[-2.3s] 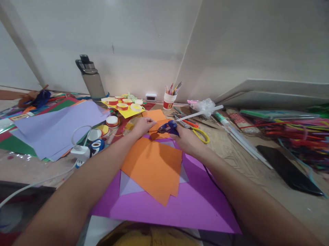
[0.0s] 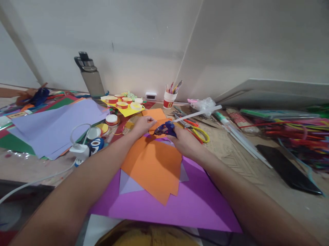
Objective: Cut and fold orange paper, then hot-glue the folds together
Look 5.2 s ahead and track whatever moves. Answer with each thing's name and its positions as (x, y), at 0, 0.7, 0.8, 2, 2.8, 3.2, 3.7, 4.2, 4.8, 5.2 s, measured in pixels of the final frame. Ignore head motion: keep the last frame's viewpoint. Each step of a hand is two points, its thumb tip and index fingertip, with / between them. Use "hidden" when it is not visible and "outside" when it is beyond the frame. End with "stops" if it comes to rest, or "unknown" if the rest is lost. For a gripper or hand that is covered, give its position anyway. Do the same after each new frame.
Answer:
blue hot glue gun: (167, 128) (164, 128) (164, 128) (169, 131) (176, 127) (179, 127) (184, 126) stops
right hand: (168, 135)/(167, 132) (166, 134)/(166, 132) (167, 134)/(166, 132) (172, 137)/(171, 135) (177, 134)/(177, 130) unknown

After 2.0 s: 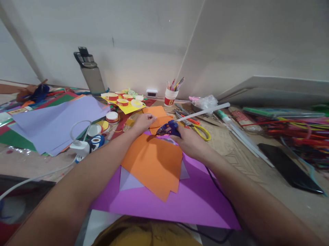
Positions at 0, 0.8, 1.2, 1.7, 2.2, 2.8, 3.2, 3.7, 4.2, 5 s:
blue hot glue gun: (170, 128) (176, 125) (180, 124) (185, 124) (185, 123) (185, 123) (185, 125) (190, 128) (184, 125) (184, 125)
small folded orange paper: (159, 118) (160, 119) (160, 120) (161, 120) (160, 120) (160, 120) (160, 120) (161, 126) stops
left hand: (156, 118)/(154, 123) (157, 118)/(155, 122) (157, 118)/(155, 123) (157, 118)/(156, 122) (157, 118)/(156, 122) (157, 118)/(156, 122) (158, 118)/(158, 121) (200, 119)/(204, 120) (198, 117)/(200, 119) (195, 118)/(196, 113)
right hand: (172, 134)/(172, 132) (178, 131)/(177, 127) unknown

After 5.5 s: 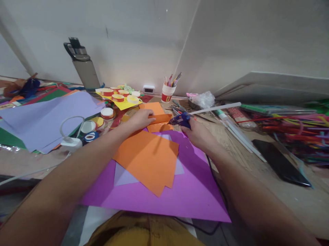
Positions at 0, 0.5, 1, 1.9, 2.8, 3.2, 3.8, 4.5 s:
blue hot glue gun: (182, 120) (180, 121) (184, 120) (183, 119) (179, 121) (178, 122) (181, 123) (175, 123)
right hand: (183, 126)/(182, 123) (179, 126)/(179, 122) (185, 126)/(185, 125) (183, 124)/(184, 123) (180, 127)/(180, 125) (177, 128)/(179, 127) (179, 129)/(181, 129) (176, 129)/(175, 128)

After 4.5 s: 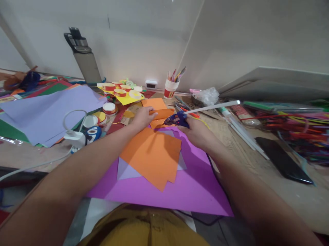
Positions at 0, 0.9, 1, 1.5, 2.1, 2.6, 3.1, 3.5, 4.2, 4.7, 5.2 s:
blue hot glue gun: (178, 119) (176, 118) (175, 118) (173, 118) (178, 120) (189, 118) (189, 117) (191, 118) (184, 119) (173, 119) (175, 120)
right hand: (179, 125)/(178, 124) (177, 124)/(177, 121) (175, 124)/(176, 121) (173, 125)/(174, 122) (179, 126)/(179, 125) (190, 124)/(191, 124) (191, 123)/(191, 123) (192, 123)/(194, 124) (183, 124)/(183, 123) (173, 126)/(173, 123) (176, 126)/(177, 125)

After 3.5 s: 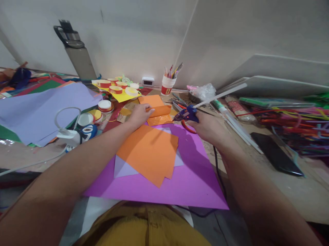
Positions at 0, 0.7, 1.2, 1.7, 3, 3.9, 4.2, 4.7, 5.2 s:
blue hot glue gun: (187, 115) (180, 115) (169, 116) (171, 117) (168, 117) (168, 118) (168, 118) (168, 118) (169, 115)
right hand: (188, 120)/(190, 120) (179, 121)/(180, 120) (169, 123)/(170, 120) (173, 123)/(173, 122) (168, 123)/(168, 121) (169, 125)/(170, 124) (169, 125)/(170, 124) (170, 125)/(171, 124) (169, 122)/(170, 120)

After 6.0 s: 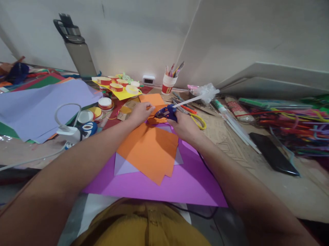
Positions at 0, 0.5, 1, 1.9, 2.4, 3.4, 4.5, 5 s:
blue hot glue gun: (168, 113) (177, 112) (180, 113) (174, 111) (181, 113) (212, 115) (228, 130) (228, 130)
left hand: (154, 107)/(152, 112) (154, 106)/(152, 112) (153, 107)/(152, 112) (154, 107)/(152, 112) (153, 106)/(152, 112) (157, 106)/(152, 115) (156, 117)/(155, 115) (160, 122)/(159, 110)
right hand: (168, 119)/(167, 115) (177, 119)/(177, 115) (178, 119)/(178, 116) (174, 117)/(174, 113) (179, 119)/(180, 117) (206, 117)/(207, 118) (161, 119)/(161, 109) (162, 125)/(165, 115)

